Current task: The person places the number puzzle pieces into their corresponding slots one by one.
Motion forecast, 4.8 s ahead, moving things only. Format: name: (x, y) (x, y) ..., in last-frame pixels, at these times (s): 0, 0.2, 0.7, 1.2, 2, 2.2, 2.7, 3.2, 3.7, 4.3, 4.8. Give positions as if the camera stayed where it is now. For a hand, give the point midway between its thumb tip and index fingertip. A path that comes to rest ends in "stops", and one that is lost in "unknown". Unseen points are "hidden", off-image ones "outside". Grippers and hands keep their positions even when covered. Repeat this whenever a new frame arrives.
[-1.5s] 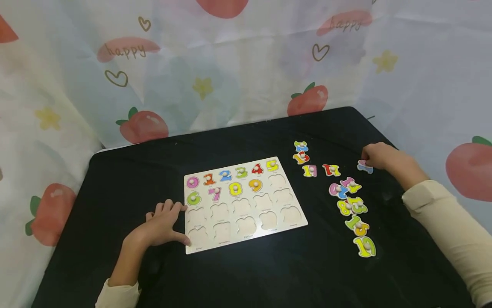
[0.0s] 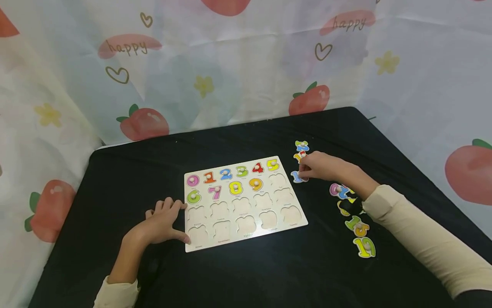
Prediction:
blue and pink number 10 puzzle piece: (298, 177) (289, 181) (278, 180) stops
yellow and red number 11 puzzle piece: (332, 170) (332, 170) (332, 170) (332, 170) (332, 170) (332, 170) (332, 170) (332, 170) (331, 169) (298, 175) (263, 195)
right hand: (309, 176) (300, 180) (289, 180) (286, 181) (285, 182) (285, 180) (304, 156) (335, 159) (339, 169) (309, 175) (273, 193)

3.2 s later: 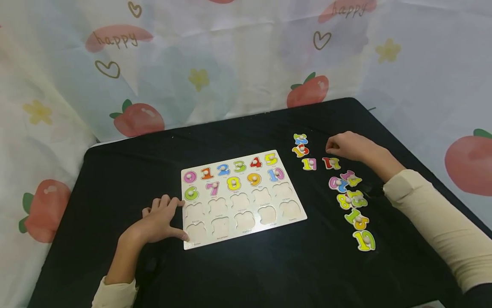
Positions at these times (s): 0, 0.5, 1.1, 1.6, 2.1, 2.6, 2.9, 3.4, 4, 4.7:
yellow and red number 11 puzzle piece: (331, 163) (331, 163) (297, 171) (261, 191) (243, 198) (218, 204) (209, 207) (206, 209) (200, 209) (193, 212)
right hand: (335, 153) (339, 163) (308, 170) (272, 189) (252, 196) (226, 198) (215, 204) (216, 205) (210, 208) (202, 209)

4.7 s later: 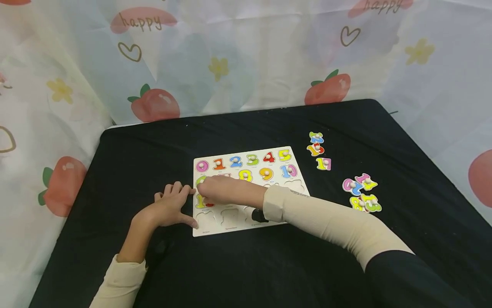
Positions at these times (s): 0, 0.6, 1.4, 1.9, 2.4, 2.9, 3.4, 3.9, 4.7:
green and blue number 12 puzzle piece: (316, 138) (316, 138) (316, 138) (315, 138) (315, 138) (314, 137) (309, 134) (287, 142) (243, 187)
right hand: (214, 200) (221, 197) (286, 162) (316, 145) (328, 136) (326, 137) (322, 136) (298, 142) (252, 185)

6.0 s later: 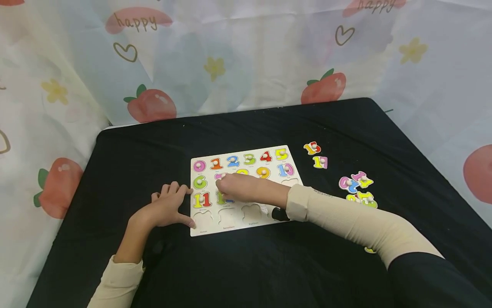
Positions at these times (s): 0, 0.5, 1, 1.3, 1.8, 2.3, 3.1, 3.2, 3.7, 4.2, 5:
right hand: (231, 196) (238, 192) (266, 175) (287, 164) (321, 149) (342, 150) (330, 153) (329, 153) (342, 158) (349, 163) (345, 165)

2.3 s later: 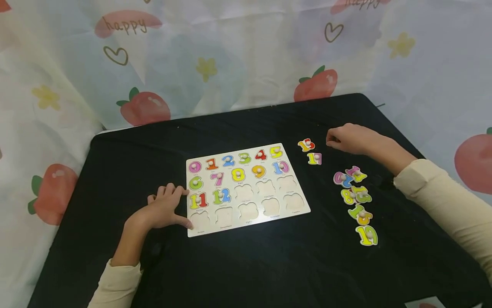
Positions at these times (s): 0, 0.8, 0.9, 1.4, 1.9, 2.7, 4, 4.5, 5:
yellow and green number 13 puzzle piece: (361, 195) (361, 195) (361, 195) (361, 195) (361, 195) (361, 195) (363, 197) (353, 178) (311, 179)
right hand: (335, 145) (323, 149) (323, 150) (335, 154) (343, 159) (339, 161) (371, 197) (361, 177) (322, 179)

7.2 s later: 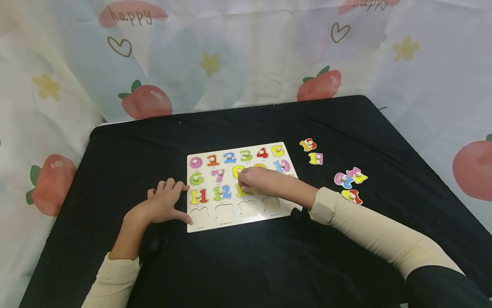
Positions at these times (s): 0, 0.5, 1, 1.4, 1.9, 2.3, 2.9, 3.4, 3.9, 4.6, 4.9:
pink and yellow number 14 puzzle piece: (357, 176) (357, 176) (357, 176) (357, 176) (357, 176) (356, 175) (355, 171) (312, 175) (278, 188) (266, 188) (266, 188)
right hand: (251, 189) (256, 185) (291, 172) (325, 163) (344, 167) (360, 173) (364, 172) (321, 177) (287, 188) (274, 190) (273, 191)

